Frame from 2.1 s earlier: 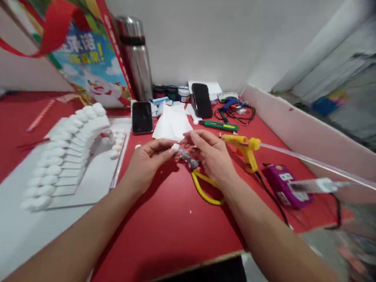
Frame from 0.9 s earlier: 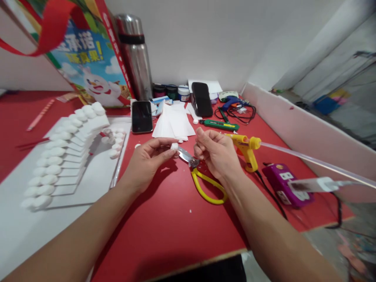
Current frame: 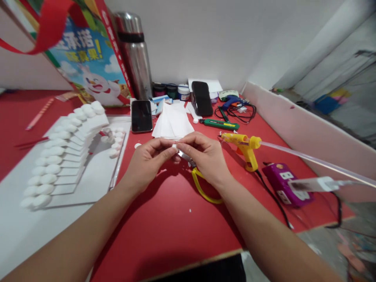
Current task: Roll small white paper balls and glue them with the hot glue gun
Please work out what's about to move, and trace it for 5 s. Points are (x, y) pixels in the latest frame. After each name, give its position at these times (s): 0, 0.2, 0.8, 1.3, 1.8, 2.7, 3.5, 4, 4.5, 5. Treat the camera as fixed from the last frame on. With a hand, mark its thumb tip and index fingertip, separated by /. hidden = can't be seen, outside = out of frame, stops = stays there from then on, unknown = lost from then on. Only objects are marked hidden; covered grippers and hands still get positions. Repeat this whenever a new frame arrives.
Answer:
small white paper ball: (175, 146) (175, 147) (176, 149) (174, 147) (175, 148) (163, 152) (169, 154) (138, 157) (135, 157) (135, 157)
left hand: (179, 148)/(177, 147) (179, 148)/(177, 147) (180, 152)/(180, 143) (179, 150)/(175, 142) (181, 150)/(175, 146) (165, 154)/(165, 152) (175, 154)/(170, 153) (143, 157)/(141, 157) (136, 151)/(131, 154) (147, 130)/(146, 152)
right hand: (177, 145)/(180, 147) (182, 139)/(186, 145) (190, 132)/(196, 138) (182, 145)/(184, 140) (179, 144)/(183, 148) (180, 145)/(183, 145) (183, 140)/(185, 148) (197, 129)/(197, 145) (188, 135)/(187, 141) (185, 139)/(180, 143)

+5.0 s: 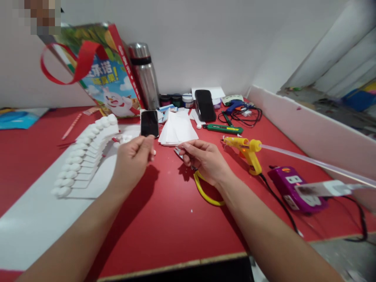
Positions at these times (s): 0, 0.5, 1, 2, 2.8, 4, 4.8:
left hand: (152, 136)/(151, 155) (183, 149)/(186, 149) (182, 151)/(188, 147) (180, 146)/(174, 153) (174, 149)/(177, 152) (178, 151)/(171, 162) (171, 151)/(176, 150)
right hand: (183, 143)/(181, 147) (183, 147)/(181, 155) (182, 149)/(186, 157) (179, 150)/(182, 153) (184, 151)/(178, 146) (190, 146)/(193, 140) (195, 137)/(192, 139)

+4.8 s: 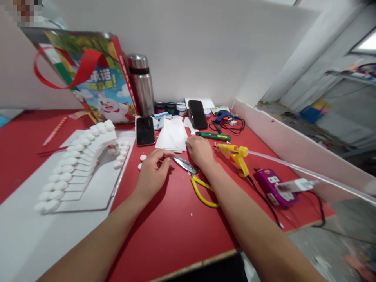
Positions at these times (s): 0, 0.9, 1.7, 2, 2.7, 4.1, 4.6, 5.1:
white tissue sheet: (175, 134) (177, 134) (180, 150) (177, 145) (192, 174) (185, 169) (184, 164) (193, 174)
left hand: (171, 157)/(174, 156) (172, 157)/(174, 156) (171, 151)/(165, 142) (155, 142)/(164, 144) (178, 161)/(178, 159) (173, 153)/(171, 164) (187, 161)/(181, 156) (180, 160)/(176, 166)
right hand: (190, 144)/(187, 146) (194, 141)/(190, 136) (189, 171)/(183, 161) (192, 165)/(190, 160) (183, 154)/(177, 158) (176, 170)/(175, 171) (182, 166)/(181, 169) (180, 161)/(177, 165)

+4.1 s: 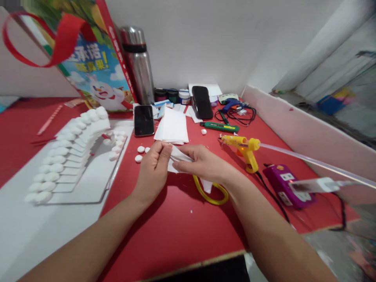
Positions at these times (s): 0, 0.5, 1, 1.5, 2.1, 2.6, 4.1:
white tissue sheet: (185, 163) (184, 157) (193, 169) (192, 162) (189, 162) (189, 163) (201, 173)
left hand: (171, 145)/(170, 157) (187, 154)/(181, 148) (179, 153)/(175, 159) (174, 152)/(177, 152) (173, 147)/(173, 152) (171, 144)/(170, 155) (182, 158)/(182, 157)
right hand: (174, 164)/(173, 165) (181, 159)/(181, 163) (179, 154)/(176, 159) (178, 156)/(179, 160) (178, 157)/(183, 157) (174, 157)/(184, 158) (177, 164)/(185, 172)

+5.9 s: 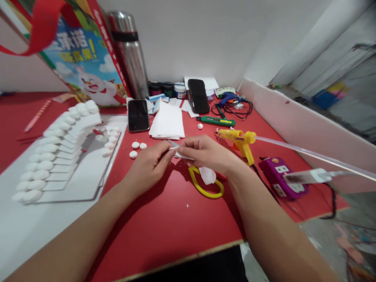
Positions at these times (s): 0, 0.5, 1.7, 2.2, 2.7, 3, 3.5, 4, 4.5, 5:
white tissue sheet: (204, 172) (200, 172) (199, 171) (199, 170) (197, 170) (199, 170) (200, 171) (196, 170) (193, 171) (198, 170)
left hand: (176, 150)/(173, 160) (172, 153)/(177, 147) (176, 150)/(179, 145) (173, 145)/(172, 143) (169, 145)/(167, 143) (167, 146)/(168, 145) (172, 150)/(172, 147) (174, 146)/(171, 146) (171, 147)/(173, 148) (171, 152)/(179, 144)
right hand: (176, 150)/(185, 159) (175, 150)/(179, 154) (174, 146)/(181, 151) (173, 146)/(180, 146) (173, 147)/(175, 145) (174, 144)/(178, 146) (175, 148)/(180, 149) (173, 147)/(179, 147) stops

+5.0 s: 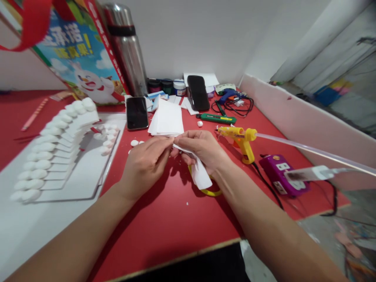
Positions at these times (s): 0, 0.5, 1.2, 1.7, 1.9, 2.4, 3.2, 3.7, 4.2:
white tissue sheet: (197, 168) (196, 173) (190, 169) (184, 172) (186, 171) (185, 169) (190, 173) (192, 163) (198, 168)
left hand: (170, 150)/(178, 141) (171, 141)/(172, 137) (169, 142)/(169, 147) (168, 145)/(168, 144) (171, 147)/(173, 143) (172, 143)/(174, 138) (169, 144)/(172, 143) stops

